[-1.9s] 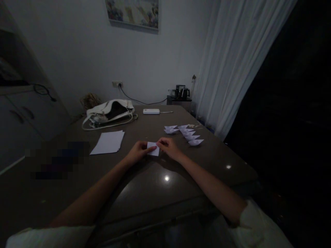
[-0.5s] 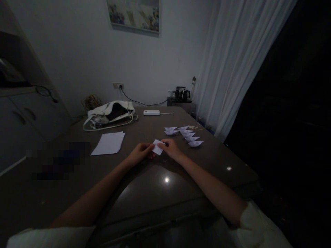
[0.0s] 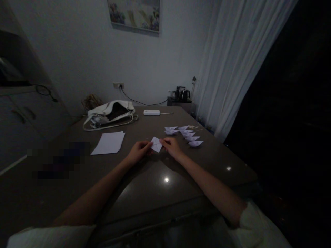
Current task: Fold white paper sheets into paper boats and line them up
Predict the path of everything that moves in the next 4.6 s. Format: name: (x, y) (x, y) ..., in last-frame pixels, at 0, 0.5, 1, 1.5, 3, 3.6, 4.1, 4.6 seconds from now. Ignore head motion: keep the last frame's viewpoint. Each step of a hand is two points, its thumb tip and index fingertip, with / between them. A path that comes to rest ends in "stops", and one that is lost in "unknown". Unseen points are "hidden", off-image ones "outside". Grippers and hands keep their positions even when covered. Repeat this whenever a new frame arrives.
left hand: (155, 142)/(153, 150) (157, 149)/(154, 143) (156, 146)/(152, 141) (155, 146)/(154, 136) (156, 146)/(157, 141) (156, 147)/(157, 145) (157, 147)/(157, 151) (153, 142)/(153, 150)
right hand: (159, 139)/(162, 146) (159, 140)/(162, 148) (159, 141)/(158, 138) (159, 141)/(157, 140) (159, 140)/(157, 139) (159, 140)/(157, 140) (159, 140)/(158, 142) (154, 147)/(154, 149)

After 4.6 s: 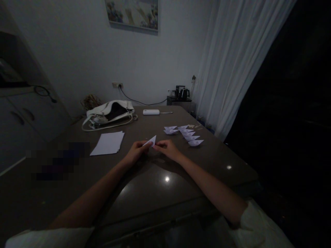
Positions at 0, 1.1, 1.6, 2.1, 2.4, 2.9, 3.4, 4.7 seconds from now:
folded white paper: (152, 142) (152, 144) (153, 142) (154, 142) (154, 142) (152, 144) (150, 150) (153, 141)
left hand: (152, 142)/(152, 150) (152, 140)/(151, 150) (152, 141)/(151, 153) (154, 143)/(151, 152) (153, 143)/(152, 151) (153, 142)/(150, 152) (154, 144)/(151, 154) (154, 143)/(148, 155)
right hand: (153, 147)/(154, 149) (154, 147)/(156, 152) (156, 145)/(158, 148) (157, 145)/(157, 148) (157, 145)/(157, 148) (155, 147)/(155, 150) (152, 154)/(155, 155) (156, 144)/(158, 147)

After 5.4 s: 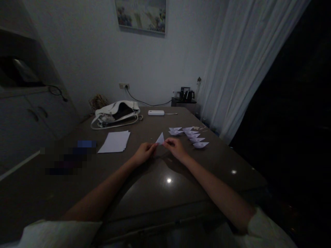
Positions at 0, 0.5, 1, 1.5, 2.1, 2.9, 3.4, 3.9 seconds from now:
folded white paper: (161, 140) (159, 143) (158, 144) (155, 149) (154, 152) (159, 148) stops
left hand: (159, 143)/(154, 155) (159, 143)/(158, 147) (159, 144)/(155, 148) (158, 143)/(155, 147) (157, 143)/(155, 147) (160, 145)/(162, 144) stops
right hand: (163, 143)/(164, 146) (161, 145)/(163, 148) (159, 147)/(160, 149) (157, 150)/(158, 153) (156, 153)/(159, 156) (160, 144)/(162, 148) stops

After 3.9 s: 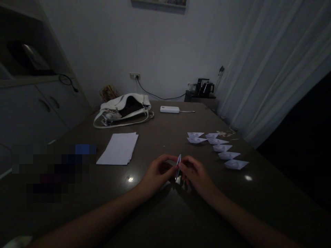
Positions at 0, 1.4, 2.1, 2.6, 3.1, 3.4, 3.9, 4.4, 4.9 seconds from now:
folded white paper: (178, 167) (175, 165) (176, 168) (175, 164) (176, 167) (175, 168) (177, 170) (174, 176) (179, 167)
left hand: (180, 167)/(180, 161) (173, 161)/(176, 161) (176, 163)/(176, 167) (178, 167)/(173, 158) (177, 163)/(177, 165) (178, 164)/(177, 167) (179, 165)/(177, 169) (180, 170)/(175, 176) (178, 163)/(177, 175)
right hand: (178, 164)/(178, 166) (179, 164)/(175, 161) (178, 165)/(177, 165) (176, 169)/(180, 164) (174, 174)/(174, 179) (173, 174)/(173, 179) (173, 176)/(174, 185) (173, 178)/(172, 189) (178, 167)/(176, 181)

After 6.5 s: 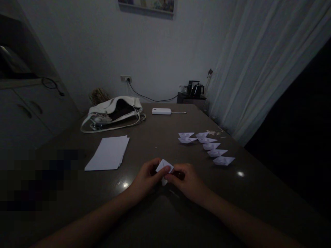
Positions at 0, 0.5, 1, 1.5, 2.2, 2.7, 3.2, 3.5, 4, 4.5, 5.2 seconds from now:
folded white paper: (164, 168) (165, 168) (167, 168) (167, 173) (168, 174) (168, 174) (168, 173) (168, 173) (168, 170) (167, 161) (169, 161)
left hand: (170, 167)/(168, 172) (170, 168)/(169, 174) (168, 164)/(166, 168) (168, 166)/(166, 171) (168, 166)/(166, 169) (169, 166)/(167, 169) (168, 165)/(167, 168) (167, 164)/(165, 168) (164, 161)/(162, 163) (157, 156)/(156, 159) (161, 159)/(160, 159)
right hand: (164, 176)/(166, 181) (164, 177)/(169, 181) (167, 172)/(171, 175) (167, 169)/(169, 178) (168, 168)/(169, 170) (169, 168)/(169, 170) (170, 167)/(170, 168) (170, 166)/(171, 167) (173, 162)/(173, 163) (178, 157)/(179, 158) (179, 155)/(181, 158)

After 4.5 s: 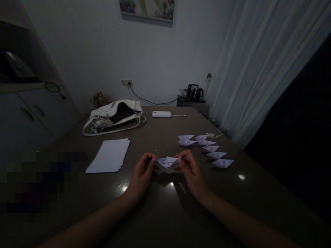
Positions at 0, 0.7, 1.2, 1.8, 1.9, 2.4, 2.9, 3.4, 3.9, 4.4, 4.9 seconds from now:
folded white paper: (168, 163) (170, 163) (167, 167) (167, 165) (166, 165) (166, 167) (166, 166) (167, 164) (166, 166) (168, 167) (172, 168)
left hand: (157, 159)/(157, 161) (161, 161)/(160, 161) (171, 175)/(168, 170) (169, 169)/(162, 166) (169, 170)/(163, 165) (169, 168)/(163, 164) (169, 167)/(162, 165) (169, 165)/(166, 176) (169, 167)/(165, 175) (167, 165)/(168, 178) (165, 162)/(168, 185)
right hand: (179, 159)/(179, 160) (179, 157)/(181, 160) (177, 160)/(179, 162) (171, 167)/(172, 160) (168, 169)/(168, 164) (169, 168)/(169, 170) (168, 168)/(170, 173) (172, 162)/(171, 171) (168, 167)/(167, 173) (177, 161)/(170, 176) (180, 155)/(177, 174)

